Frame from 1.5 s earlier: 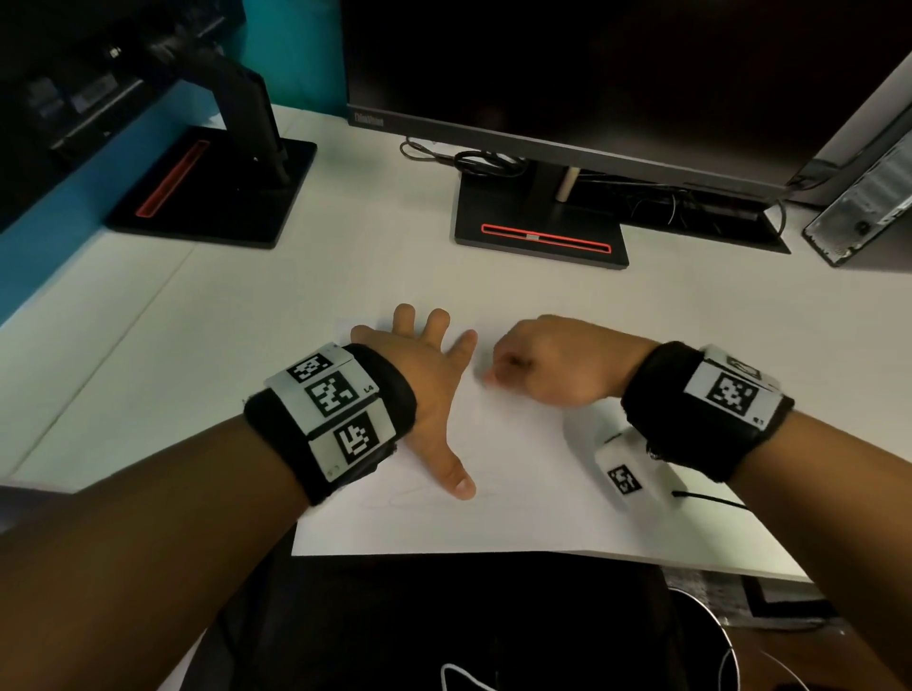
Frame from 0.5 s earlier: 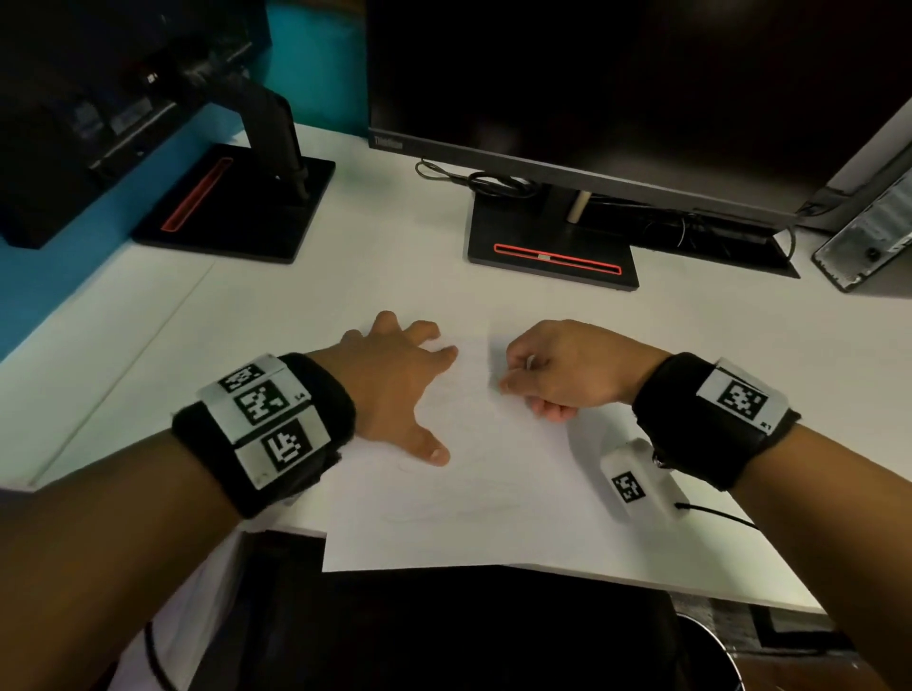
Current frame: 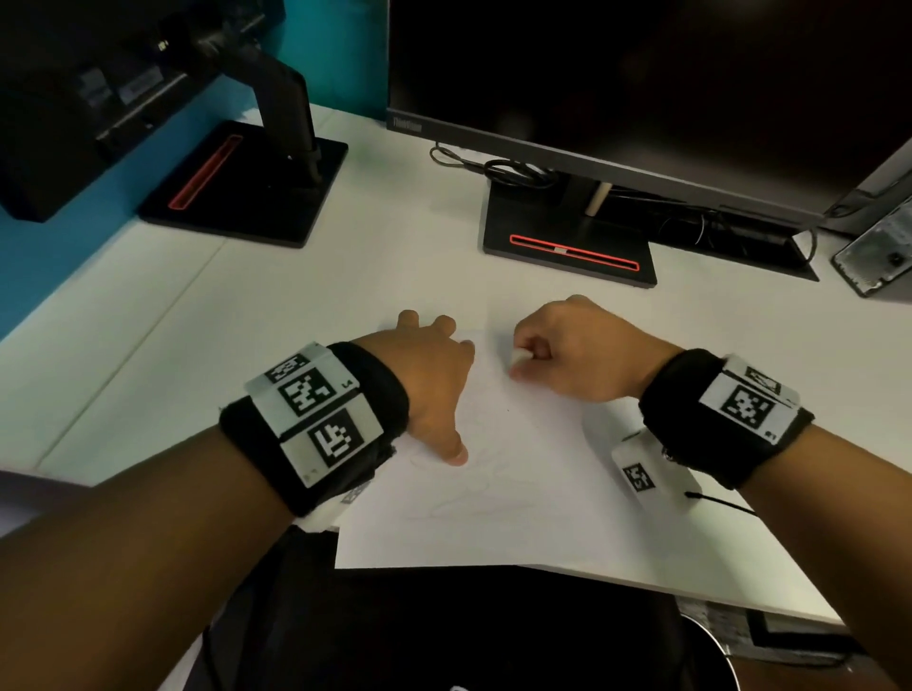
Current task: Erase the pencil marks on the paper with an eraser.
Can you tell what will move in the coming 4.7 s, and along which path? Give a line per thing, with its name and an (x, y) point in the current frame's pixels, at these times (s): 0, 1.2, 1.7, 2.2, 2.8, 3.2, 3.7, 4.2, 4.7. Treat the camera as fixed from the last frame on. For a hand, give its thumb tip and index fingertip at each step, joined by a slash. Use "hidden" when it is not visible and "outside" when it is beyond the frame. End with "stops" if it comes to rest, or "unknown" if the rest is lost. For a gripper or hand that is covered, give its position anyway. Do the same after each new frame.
small white eraser: (520, 356) (499, 369) (500, 344) (504, 330) (495, 334) (484, 362) (494, 368) (505, 365) (503, 413)
left hand: (457, 458)/(458, 362) (460, 459)/(457, 360) (460, 459)/(457, 360) (459, 457)/(458, 356) (459, 458)/(448, 355) (459, 457)/(445, 351) (459, 458)/(444, 353) (457, 459)/(469, 360) (454, 494)/(475, 354)
right hand: (513, 366)/(551, 368) (495, 375)/(523, 381) (491, 355)/(525, 361) (496, 341)/(533, 343) (486, 345)/(516, 352) (477, 368)/(506, 373) (483, 379)/(510, 381) (495, 374)/(528, 380) (493, 423)/(522, 425)

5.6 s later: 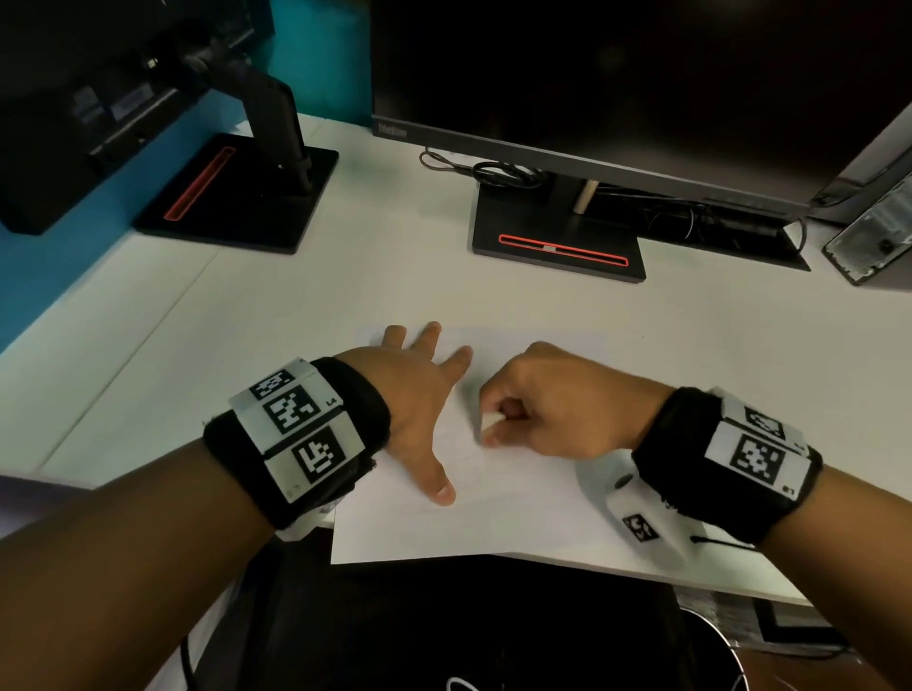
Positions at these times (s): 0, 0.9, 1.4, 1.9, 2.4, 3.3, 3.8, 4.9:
small white eraser: (490, 420) (510, 421) (496, 461) (491, 465) (510, 449) (521, 474) (557, 442) (565, 451)
white sheet of paper with pencil marks: (480, 439) (481, 438) (482, 437) (482, 438) (484, 437) (486, 438) (491, 432) (497, 429)
left hand: (441, 502)/(466, 351) (442, 506)/(464, 349) (442, 507)/(464, 350) (442, 515)/(464, 350) (445, 513)/(464, 349) (447, 516)/(464, 349) (451, 506)/(469, 342) (440, 533)/(521, 390)
right hand: (481, 428)/(511, 430) (499, 430)/(527, 434) (484, 466)/(523, 467) (482, 471)/(514, 472) (499, 457)/(534, 460) (511, 477)/(546, 476) (547, 448)/(579, 458) (557, 454)/(585, 461)

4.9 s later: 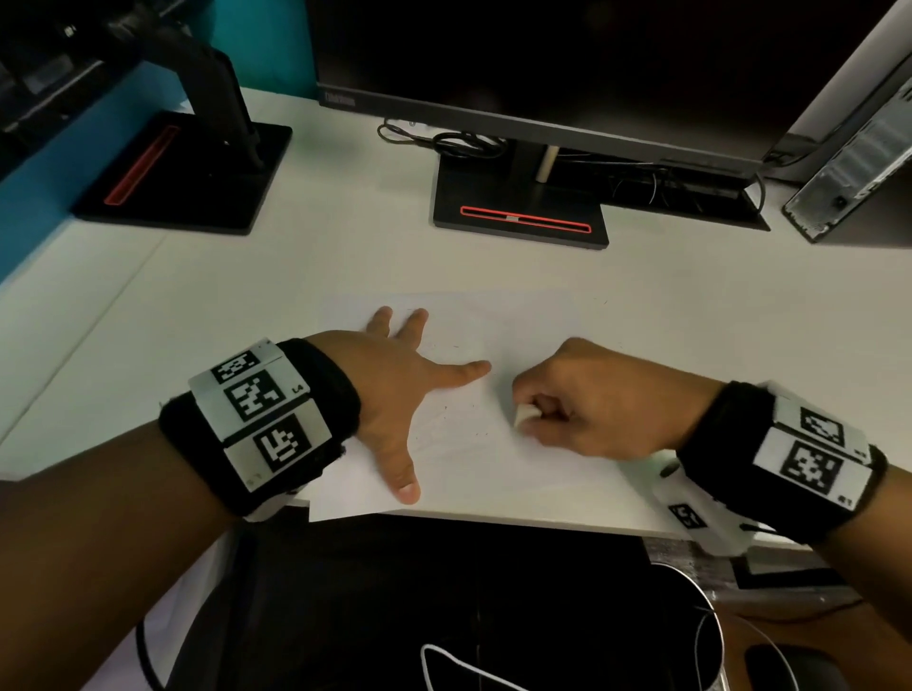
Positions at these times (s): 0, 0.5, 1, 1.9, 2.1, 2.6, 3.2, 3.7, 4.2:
small white eraser: (526, 415) (535, 432) (509, 447) (490, 419) (481, 446) (457, 452) (445, 455) (499, 378) (559, 377)
left hand: (405, 502)/(483, 359) (403, 504)/(482, 360) (404, 502)/(482, 359) (404, 502)/(479, 360) (404, 501)/(480, 359) (402, 503)/(477, 365) (403, 502)/(472, 365) (406, 502)/(468, 348) (398, 482)/(446, 318)
right hand: (518, 418)/(546, 423) (529, 437)/(560, 437) (508, 451)/(536, 454) (485, 429)/(509, 431) (476, 452)/(502, 451) (456, 457)/(481, 454) (446, 462)/(472, 459) (498, 387)/(526, 397) (555, 377)/(529, 394)

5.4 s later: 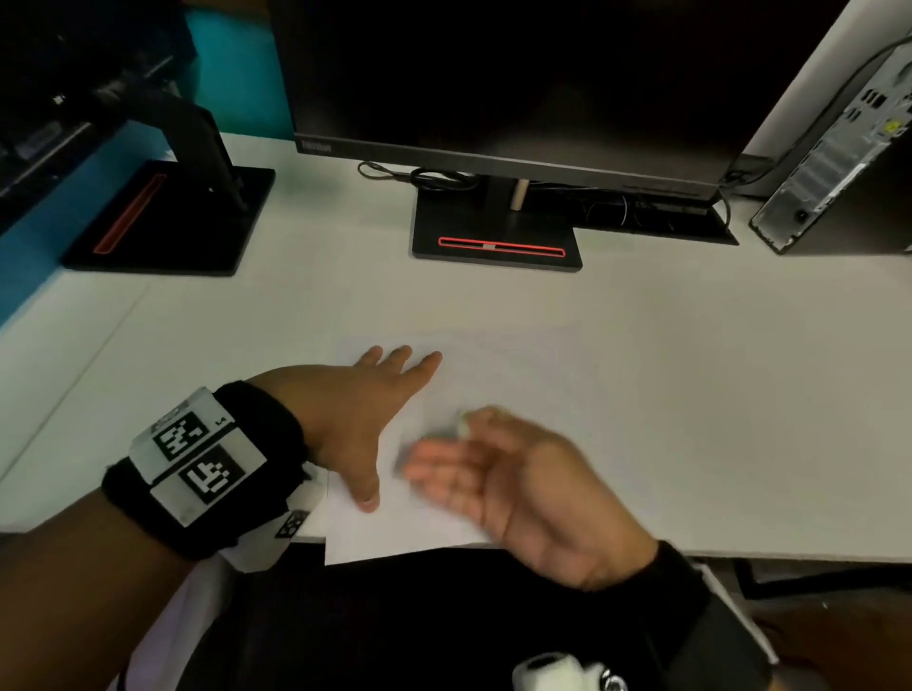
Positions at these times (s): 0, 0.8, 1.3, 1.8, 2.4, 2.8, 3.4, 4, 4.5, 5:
small white eraser: (465, 426) (655, 363) (594, 316) (565, 296) (570, 281) (561, 299) (529, 435) (505, 425) (458, 463) (485, 366)
left hand: (367, 507)/(434, 349) (357, 507)/(430, 351) (359, 508)/(419, 346) (364, 503)/(410, 327) (367, 504)/(407, 328) (362, 508)/(413, 334) (436, 544)/(454, 381) (435, 540)/(458, 373) stops
right hand: (461, 423)/(457, 431) (650, 359)/(648, 360) (589, 313)/(581, 315) (567, 295)/(556, 300) (568, 278)/(556, 277) (557, 299)/(540, 308) (520, 440)/(545, 454) (496, 428)/(519, 440) (456, 466)/(483, 476) (478, 373)/(504, 387)

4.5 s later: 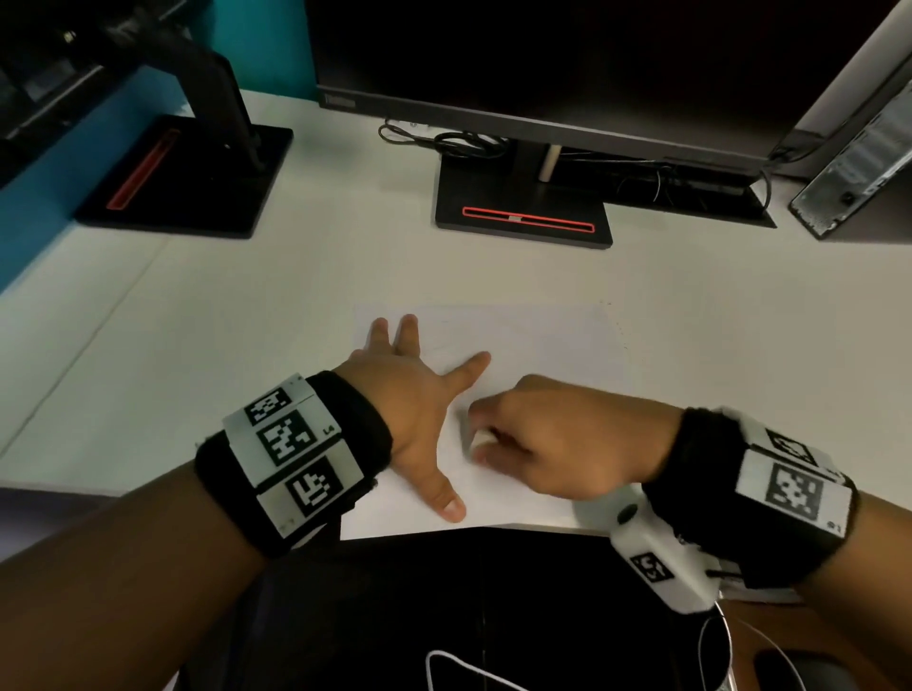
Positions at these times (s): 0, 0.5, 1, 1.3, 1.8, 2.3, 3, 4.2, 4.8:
small white eraser: (482, 440) (511, 342) (483, 443) (509, 371) (505, 360) (493, 419) (480, 415) (474, 388) (464, 382)
left hand: (457, 517)/(484, 349) (460, 516)/(481, 348) (429, 507)/(436, 332) (410, 502)/(433, 329) (405, 502)/(449, 339) (439, 505)/(457, 348) (440, 502)/(458, 347) (441, 501)/(431, 335) (442, 501)/(432, 334)
right hand: (479, 443)/(508, 454) (503, 349)/(531, 365) (476, 437)/(456, 464) (501, 372)/(507, 383) (508, 350)/(500, 358) (482, 422)/(514, 434) (471, 417)/(498, 426) (468, 391)/(498, 398) (461, 385)/(489, 395)

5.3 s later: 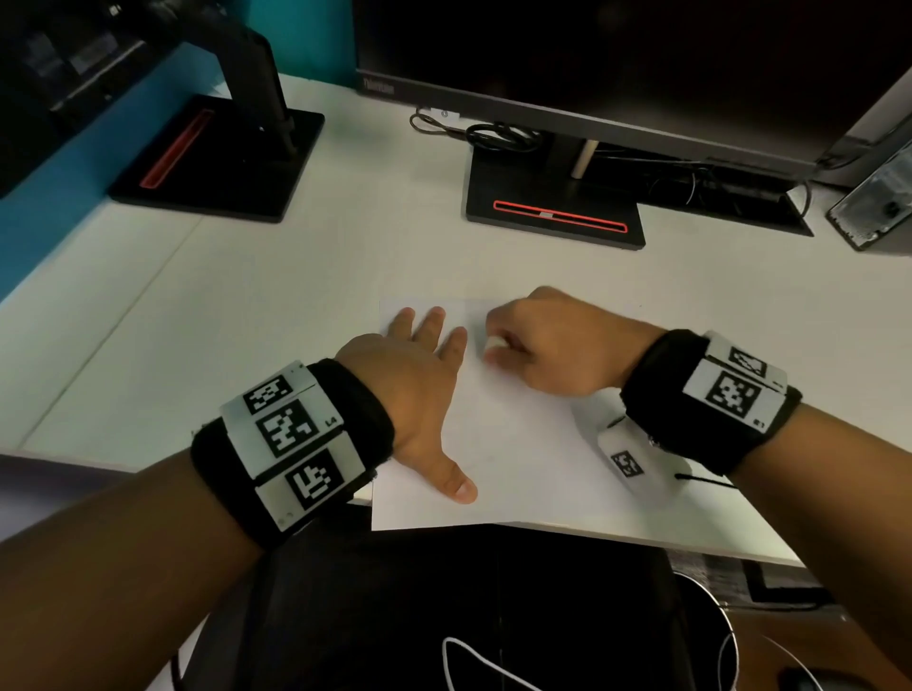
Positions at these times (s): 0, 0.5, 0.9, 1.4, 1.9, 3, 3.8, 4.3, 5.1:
small white eraser: (494, 345) (500, 343) (493, 325) (475, 356) (493, 311) (499, 317) (504, 303) (487, 319) hidden
white sheet of paper with pencil marks: (519, 410) (519, 410) (519, 409) (519, 409) (520, 409) (500, 399) stops
left hand: (468, 497)/(460, 331) (469, 499)/(459, 330) (470, 497)/(459, 328) (471, 495)/(451, 325) (471, 495)/(452, 324) (468, 385)/(441, 322) (473, 384)/(484, 294) (473, 387)/(478, 296) (464, 378)/(425, 341)
right hand: (487, 349)/(514, 361) (492, 347)/(521, 360) (486, 328)/(518, 341) (470, 360)/(502, 371) (483, 314)/(518, 328) (495, 318)/(527, 331) (494, 308)/(521, 324) (481, 320)/(501, 337) (468, 310)/(504, 326)

